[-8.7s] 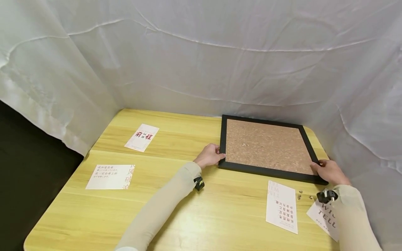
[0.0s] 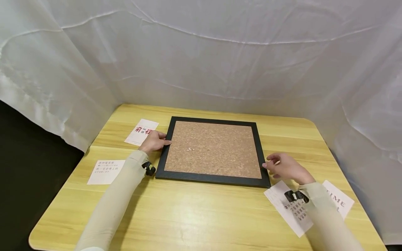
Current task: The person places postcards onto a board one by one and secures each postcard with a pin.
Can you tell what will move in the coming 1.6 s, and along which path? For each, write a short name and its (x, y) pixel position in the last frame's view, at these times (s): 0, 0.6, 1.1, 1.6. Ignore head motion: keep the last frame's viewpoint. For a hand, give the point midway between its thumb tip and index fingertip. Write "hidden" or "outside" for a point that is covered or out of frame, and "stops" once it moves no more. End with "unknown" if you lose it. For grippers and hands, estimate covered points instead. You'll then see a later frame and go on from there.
right hand: (266, 162) (286, 170) (309, 173) (335, 182)

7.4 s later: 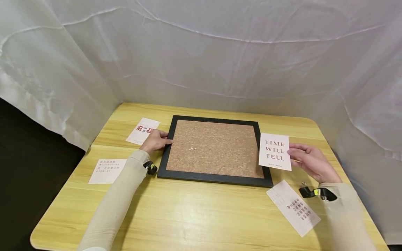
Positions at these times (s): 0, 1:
"TIME WILL TELL" postcard: (275, 151) (246, 139)
right hand: (288, 149) (258, 136)

